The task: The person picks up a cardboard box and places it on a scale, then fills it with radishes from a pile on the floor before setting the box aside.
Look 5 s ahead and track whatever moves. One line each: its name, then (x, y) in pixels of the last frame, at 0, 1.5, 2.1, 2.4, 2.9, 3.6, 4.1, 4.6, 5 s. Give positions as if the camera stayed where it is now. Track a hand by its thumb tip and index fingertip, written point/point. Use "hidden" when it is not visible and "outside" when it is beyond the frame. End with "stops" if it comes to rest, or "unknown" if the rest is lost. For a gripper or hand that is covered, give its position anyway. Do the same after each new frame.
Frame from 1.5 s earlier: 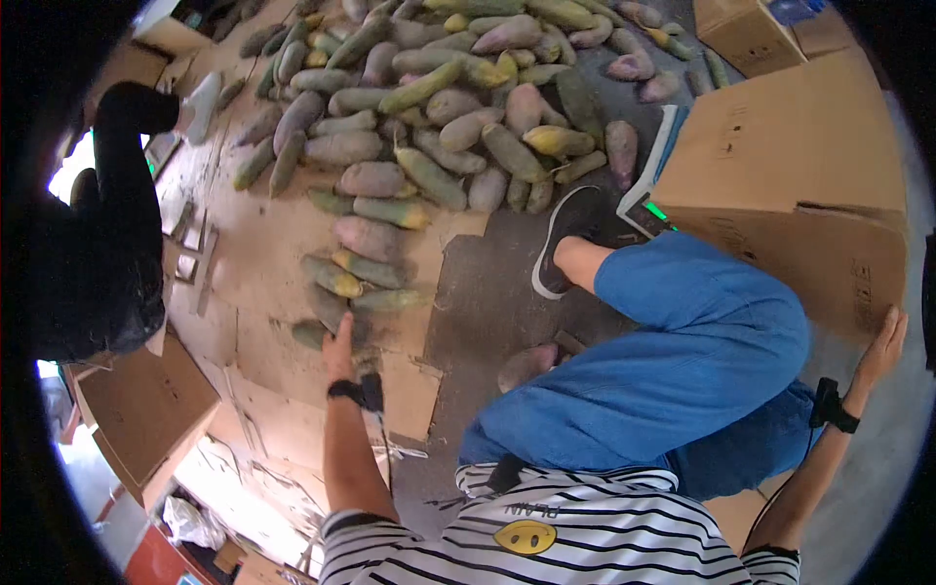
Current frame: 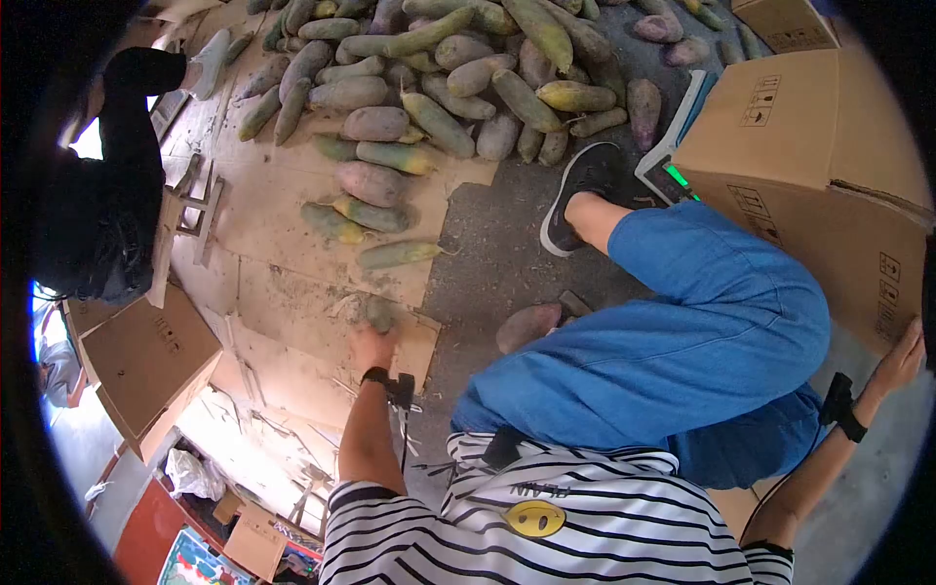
long yellow-green radish: (576, 97) (576, 97) (576, 97) (576, 97) (583, 99) (655, 69) hidden hidden hidden
right hand: (916, 325)/(915, 319) (911, 343)/(916, 348) (914, 338)/(917, 339) (912, 330)/(916, 336) unknown

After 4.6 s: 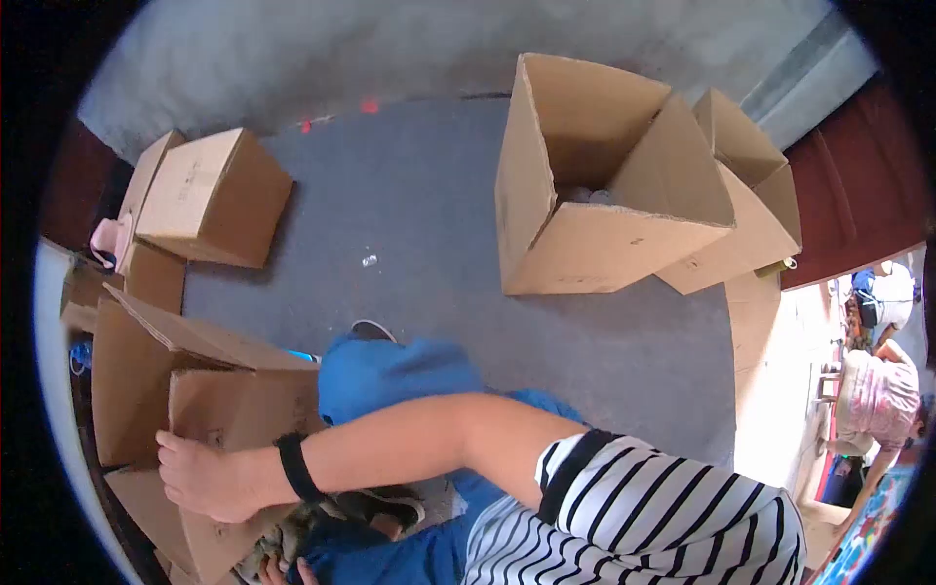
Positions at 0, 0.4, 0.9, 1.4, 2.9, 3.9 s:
left hand: (297, 558)/(266, 553) (301, 545)/(281, 540) (304, 537)/(283, 528) (298, 546)/(276, 537) (295, 577)/(275, 575) (315, 509)/(302, 509)
right hand: (203, 509)/(179, 483) (210, 509)/(181, 486) (203, 506)/(172, 486) (198, 499)/(193, 482) (177, 498)/(155, 494) (184, 476)/(156, 472)

